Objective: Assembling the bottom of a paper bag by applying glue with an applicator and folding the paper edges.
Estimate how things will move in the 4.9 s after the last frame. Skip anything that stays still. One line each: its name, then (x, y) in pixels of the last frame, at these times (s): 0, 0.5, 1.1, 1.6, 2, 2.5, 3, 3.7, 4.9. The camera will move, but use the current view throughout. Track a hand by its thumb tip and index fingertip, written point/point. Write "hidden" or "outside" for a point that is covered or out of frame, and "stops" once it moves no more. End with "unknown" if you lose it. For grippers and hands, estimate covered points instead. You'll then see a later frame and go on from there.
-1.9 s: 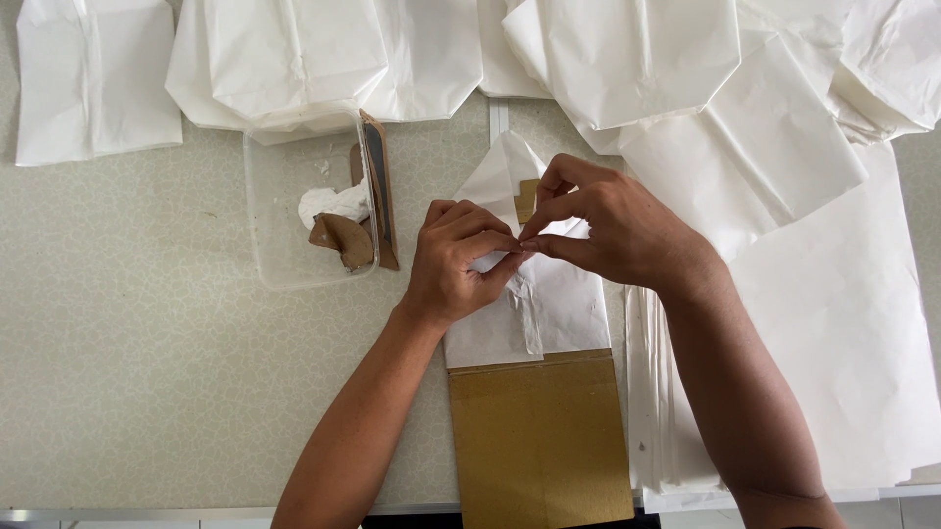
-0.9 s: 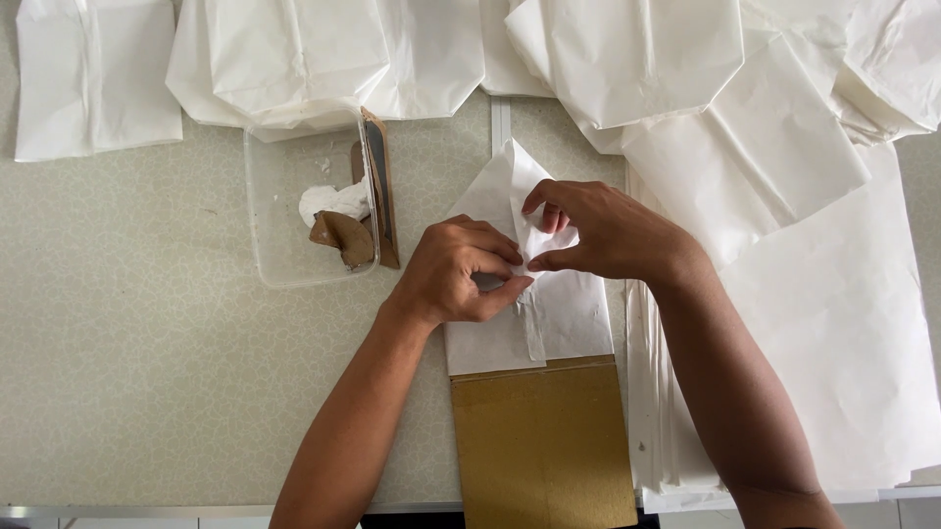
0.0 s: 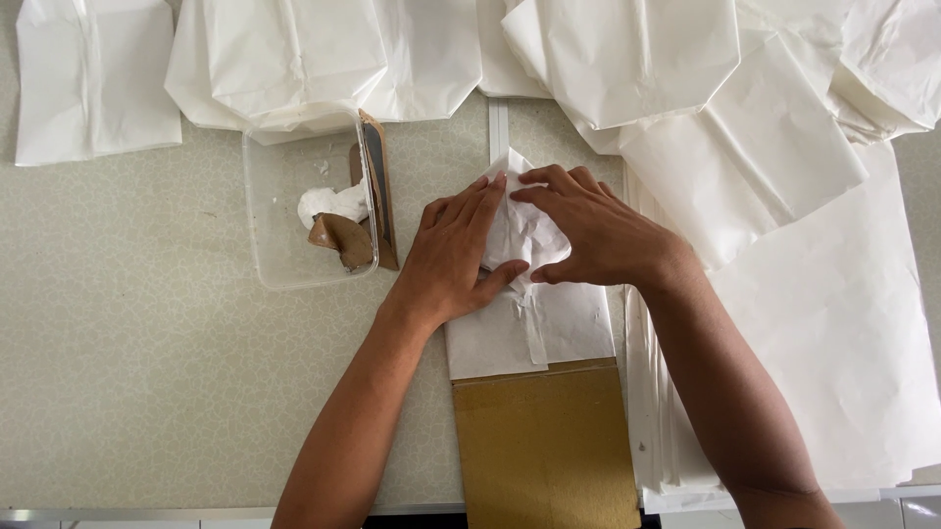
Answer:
white paper bag: (529, 288) (530, 288) (528, 288) (527, 287) (527, 288) (528, 288) (528, 287) (529, 287) (540, 263)
left hand: (527, 261)/(503, 182) (519, 254)/(510, 179) (514, 243)/(503, 176) (510, 248)/(496, 179) (508, 270)/(498, 183) (498, 277)/(501, 181) (476, 262)/(507, 192) (494, 280)/(511, 188) (518, 266)/(521, 186)
right hand: (532, 282)/(516, 202) (516, 228)/(506, 167) (509, 280)/(506, 165) (536, 256)/(520, 167) (545, 272)/(515, 172) (534, 280)/(513, 177) (540, 269)/(516, 171) (557, 250)/(531, 162) (356, 245)/(364, 215)

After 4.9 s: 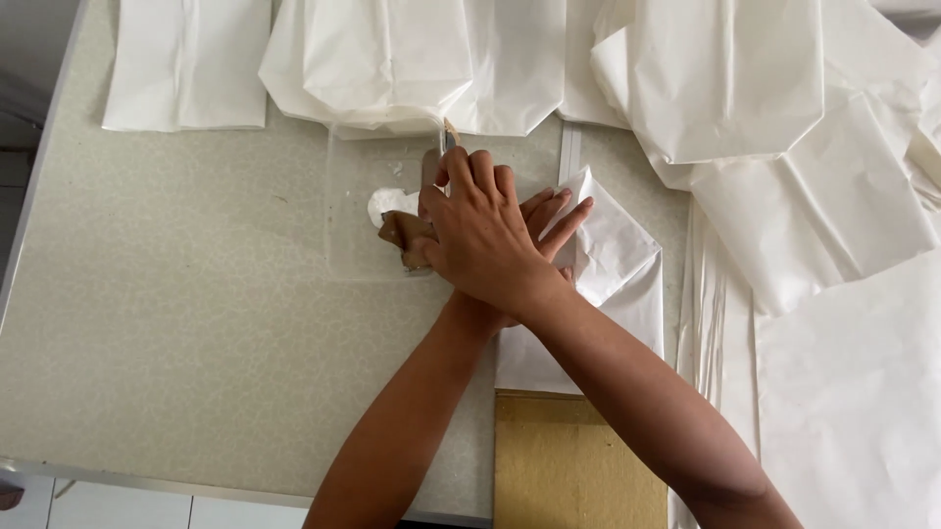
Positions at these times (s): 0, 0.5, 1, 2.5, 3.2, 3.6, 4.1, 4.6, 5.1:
white paper bag: (595, 287) (600, 283) (561, 313) (577, 313) (576, 313) (576, 309) (571, 319) (579, 305) (582, 309)
brown glue applicator: (406, 235) (398, 198) (400, 196) (609, 298) (604, 300) (584, 263) (404, 162) (414, 158) (414, 158)
left hand: (569, 286)/(588, 210) (570, 271)/(574, 195) (564, 271)/(564, 229) (567, 278)/(581, 195) (567, 279)/(580, 195) (554, 281)/(579, 198) (551, 264)/(589, 200) (570, 265)/(578, 240) (573, 256)/(562, 261)
right hand: (423, 246)/(435, 218) (410, 183)/(407, 179) (419, 182)/(416, 155) (615, 282)/(612, 282) (609, 287)/(605, 287) (604, 251)/(596, 237) (437, 155)/(422, 125) (606, 223)/(621, 236) (601, 215)/(611, 176)

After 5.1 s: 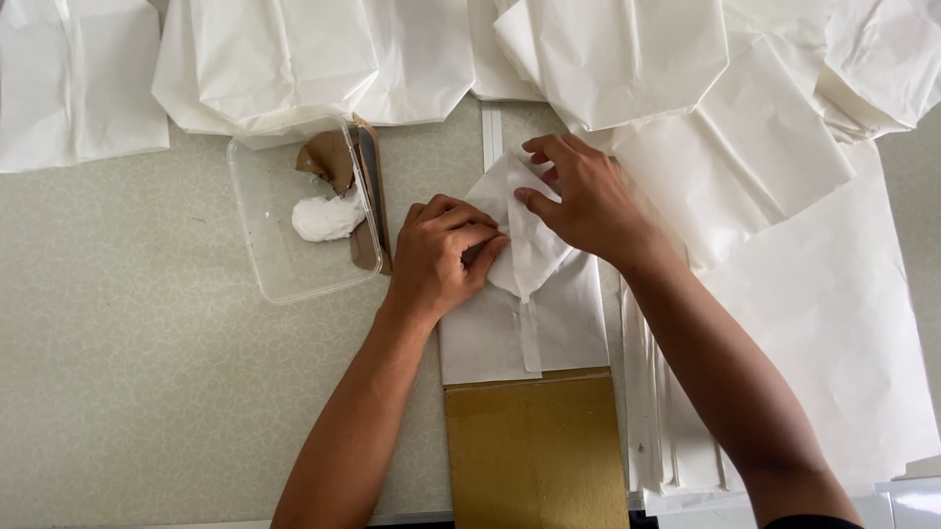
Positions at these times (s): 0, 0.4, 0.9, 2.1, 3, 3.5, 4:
left hand: (504, 238)/(496, 245) (500, 241)/(495, 184) (509, 240)/(501, 211) (503, 237)/(509, 234) (485, 259)/(507, 231) stops
right hand: (528, 192)/(532, 152) (527, 202)/(527, 186) (540, 214)/(533, 199) (534, 284)/(521, 260) (536, 268)/(533, 254) (538, 251)/(533, 252) (531, 253)/(532, 254)

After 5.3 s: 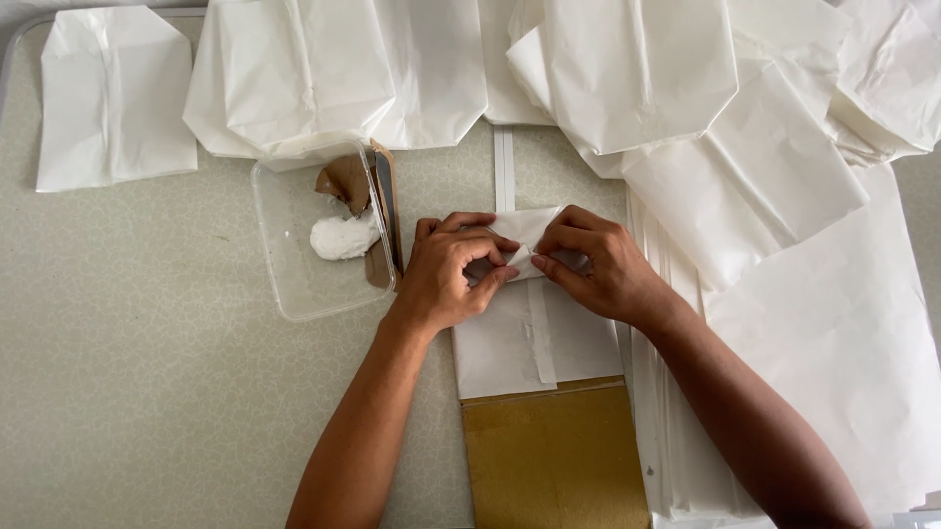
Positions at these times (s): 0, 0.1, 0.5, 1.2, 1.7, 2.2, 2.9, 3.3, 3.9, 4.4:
left hand: (518, 273)/(504, 275) (520, 272)/(506, 272) (516, 267)/(513, 259) (519, 270)/(514, 268) (513, 270)/(508, 268) (513, 281)/(506, 275) (511, 277)/(516, 248) (508, 242)/(507, 225) (509, 247)/(504, 227) (506, 247)/(498, 231)
right hand: (543, 261)/(545, 264) (541, 261)/(544, 262) (538, 256)/(545, 256) (533, 263)/(531, 259) (530, 261)/(524, 253) (519, 283)/(525, 261) (531, 268)/(525, 254) (544, 234)/(538, 231) (533, 248)/(533, 223) (527, 253)/(527, 225)

